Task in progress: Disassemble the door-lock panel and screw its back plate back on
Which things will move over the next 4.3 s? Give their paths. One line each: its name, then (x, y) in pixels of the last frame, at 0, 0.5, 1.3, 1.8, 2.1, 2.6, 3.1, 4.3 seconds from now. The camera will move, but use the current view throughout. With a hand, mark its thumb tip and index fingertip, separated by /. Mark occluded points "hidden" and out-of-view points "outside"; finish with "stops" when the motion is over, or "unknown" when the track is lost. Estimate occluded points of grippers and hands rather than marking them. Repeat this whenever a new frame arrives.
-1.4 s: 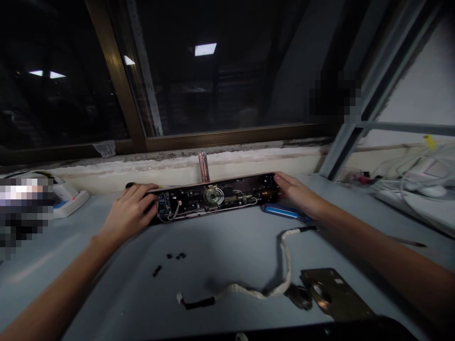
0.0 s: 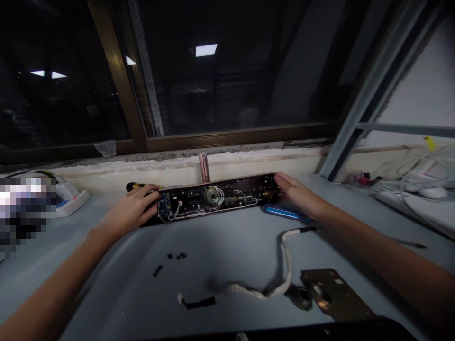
white wrapped cable: (263, 296) (263, 296) (263, 296) (263, 296) (261, 293) (243, 260) (236, 224) (241, 204)
left hand: (158, 203)/(160, 201) (158, 203)/(159, 202) (153, 204)/(158, 197) (205, 330)/(216, 304) (195, 295)/(203, 306) (182, 246)/(183, 254) (157, 210)/(157, 212) (165, 197)/(165, 195)
right hand: (270, 176)/(264, 180) (270, 176)/(264, 180) (271, 176)/(263, 179) (269, 176)/(263, 179) (272, 177)/(263, 178) (269, 172)/(262, 167) (255, 220)/(257, 230) (260, 200)/(264, 211)

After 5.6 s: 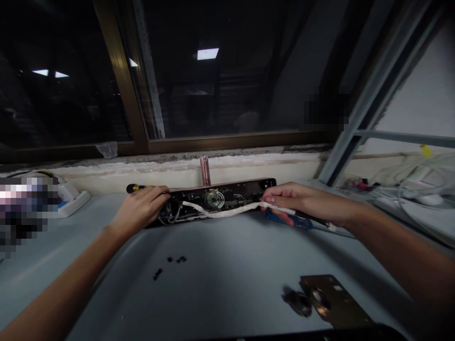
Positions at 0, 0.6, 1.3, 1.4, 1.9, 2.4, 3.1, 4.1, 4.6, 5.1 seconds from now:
white wrapped cable: (240, 209) (240, 208) (237, 201) (238, 202) (227, 224) (236, 216) (176, 210) stops
right hand: (261, 201)/(269, 213) (262, 198)/(271, 212) (261, 185)/(272, 199) (258, 186)/(270, 200) (227, 199)/(230, 206) (186, 206)/(189, 213) (198, 197)/(192, 202) (191, 203)/(190, 207) stops

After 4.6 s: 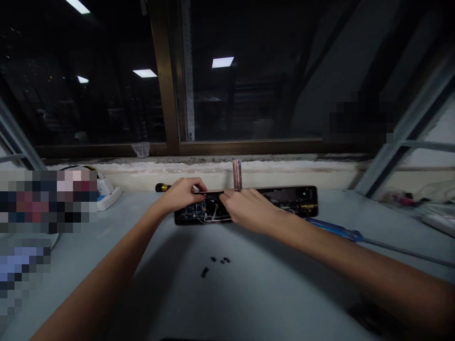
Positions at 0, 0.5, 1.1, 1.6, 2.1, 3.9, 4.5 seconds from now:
white wrapped cable: (215, 210) (215, 210) (250, 220) (248, 220) hidden (275, 221) (275, 221)
left hand: (203, 197)/(205, 194) (201, 196)/(204, 194) (201, 197)/(204, 194) (201, 199)/(205, 194) (199, 198)/(205, 194) (180, 194)/(184, 200) (172, 199)/(176, 200)
right hand: (232, 203)/(226, 206) (229, 202)/(226, 205) (209, 192)/(211, 193) (208, 193)/(211, 193) (213, 194)/(208, 193) unknown

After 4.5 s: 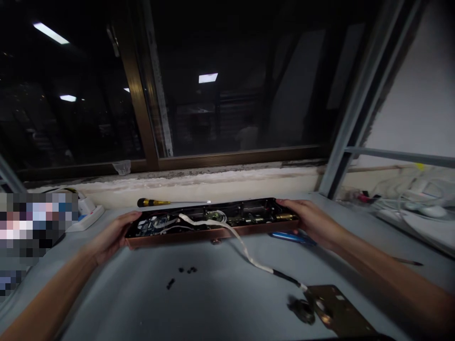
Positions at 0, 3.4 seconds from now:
small round metal fitting: (303, 311) (215, 217)
right hand: (272, 201)/(276, 212) (210, 214)/(207, 214)

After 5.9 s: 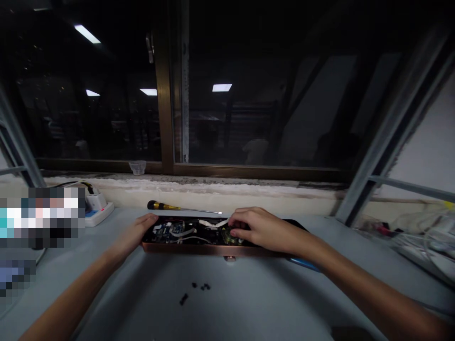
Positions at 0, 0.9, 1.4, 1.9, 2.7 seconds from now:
brass metal plate: (353, 334) outside outside hidden hidden

